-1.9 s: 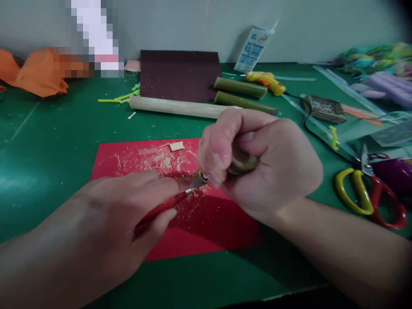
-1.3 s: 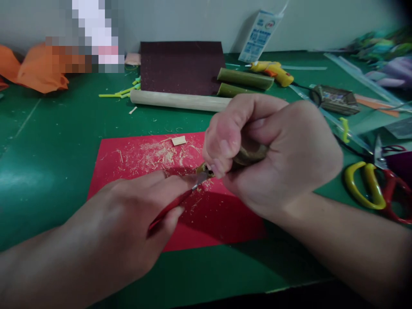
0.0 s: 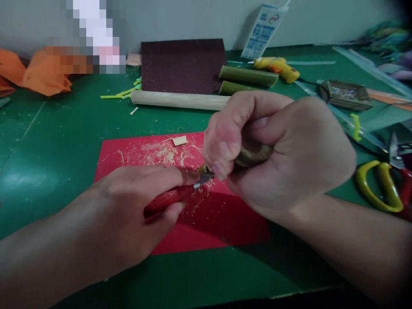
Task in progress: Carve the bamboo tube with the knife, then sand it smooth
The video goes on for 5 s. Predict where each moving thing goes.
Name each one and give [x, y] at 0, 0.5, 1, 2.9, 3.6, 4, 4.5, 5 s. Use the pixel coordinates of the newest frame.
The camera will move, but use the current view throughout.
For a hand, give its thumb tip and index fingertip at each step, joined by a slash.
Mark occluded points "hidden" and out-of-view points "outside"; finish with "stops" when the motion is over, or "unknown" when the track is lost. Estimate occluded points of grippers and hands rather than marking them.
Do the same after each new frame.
red-handled carving knife: [175, 195] [175, 189] [166, 179] hidden [170, 199] hidden [160, 183] hidden
green bamboo tube with carved slot: [242, 158] [240, 158] [240, 157] [235, 156] [232, 155] [230, 157] stops
left hand: [177, 200]/[196, 183] [188, 193]/[200, 175] [173, 184]/[191, 167] unknown
right hand: [233, 125]/[244, 148] [239, 144]/[245, 153] [243, 147]/[245, 150] [238, 134]/[238, 141] [231, 134]/[224, 146] [233, 134]/[227, 147] [233, 131]/[224, 148] [235, 135]/[228, 153]

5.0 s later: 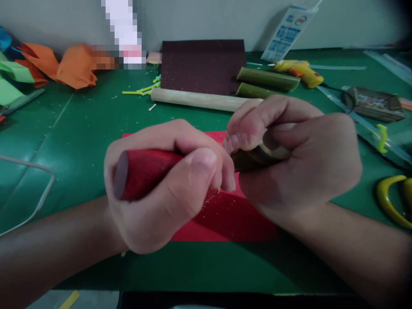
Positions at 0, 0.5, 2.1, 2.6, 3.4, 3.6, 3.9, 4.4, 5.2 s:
red-handled carving knife: hidden [185, 175] hidden [205, 202] [178, 176] [181, 162] [188, 161] [181, 163] [173, 143]
right hand: [257, 136]/[254, 151] [255, 135]/[250, 149] [243, 137]/[252, 153] [250, 130]/[256, 145] [257, 141]/[249, 141] [257, 140]/[247, 143] [255, 140]/[249, 142] stops

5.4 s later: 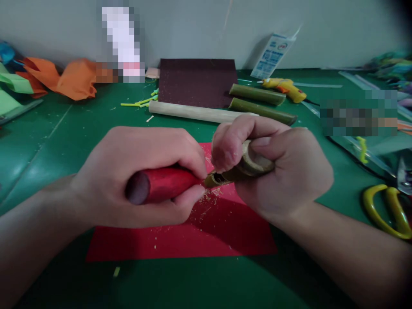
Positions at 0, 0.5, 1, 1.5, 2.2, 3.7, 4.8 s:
red-handled carving knife: [173, 183] [176, 149] [192, 200] [207, 203] [208, 209] [187, 220] [167, 185]
left hand: [199, 193]/[206, 183] [185, 139]/[180, 140] [193, 241]/[201, 244] [217, 252]/[207, 251] [228, 267]/[213, 258] [200, 230]/[200, 235] [186, 181]/[191, 182]
right hand: [245, 154]/[243, 162] [244, 157]/[244, 163] [244, 158]/[241, 162] [239, 153]/[238, 164] [241, 151]/[241, 161] [237, 147]/[237, 160] [243, 150]/[242, 161]

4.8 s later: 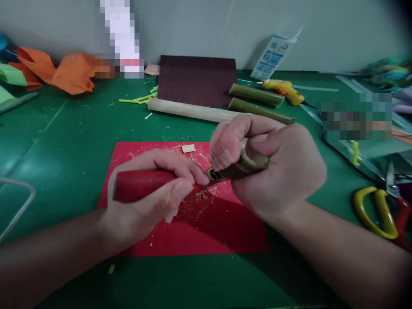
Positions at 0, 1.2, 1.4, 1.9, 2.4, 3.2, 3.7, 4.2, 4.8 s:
red-handled carving knife: [164, 183] [178, 161] [179, 161] [182, 163] [182, 162] [178, 177] [172, 168] [172, 163] [177, 170]
left hand: [184, 179]/[188, 180] [177, 131]/[188, 150] [179, 131]/[190, 152] [183, 145]/[190, 152] [181, 143]/[187, 154] [176, 158]/[186, 165] [170, 150]/[179, 156] [177, 148]/[183, 158] [180, 151]/[190, 161]
right hand: [241, 150]/[240, 160] [244, 152]/[245, 162] [249, 156]/[243, 161] [248, 155]/[241, 160] [250, 156]/[244, 162] [249, 152]/[241, 162] stops

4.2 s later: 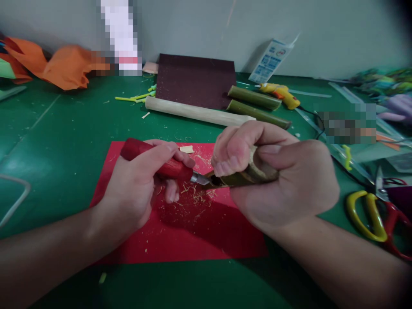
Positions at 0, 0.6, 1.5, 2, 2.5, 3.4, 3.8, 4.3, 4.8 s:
red-handled carving knife: [170, 167] [175, 174] [176, 168] [175, 159] [182, 166] [163, 188] [128, 139] [163, 162] [163, 186]
green bamboo tube with carved slot: [242, 175] [240, 175] [242, 176] [269, 158] [261, 156] [203, 161] [222, 143] [225, 149] [222, 152]
left hand: [175, 150]/[181, 161] [178, 153]/[189, 164] [183, 150]/[190, 161] [206, 174]/[203, 147] [198, 181]/[197, 163] [161, 147]/[197, 128] [137, 112]/[162, 124] [166, 144]/[180, 157] [180, 191]/[201, 178]

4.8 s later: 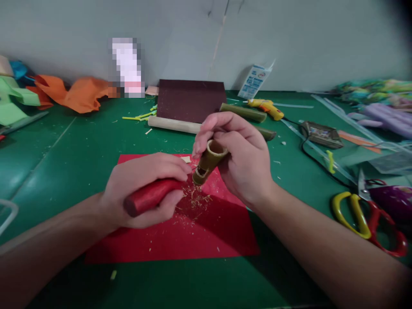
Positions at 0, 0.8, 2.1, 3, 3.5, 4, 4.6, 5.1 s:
red-handled carving knife: [165, 190] [170, 160] hidden [165, 180] [169, 168] [167, 162] [168, 161] [157, 207]
left hand: [178, 193]/[193, 182] [183, 154]/[179, 156] unknown
right hand: [215, 135]/[209, 129] [213, 137]/[201, 136] [213, 145]/[202, 143] [209, 142]/[197, 147] stops

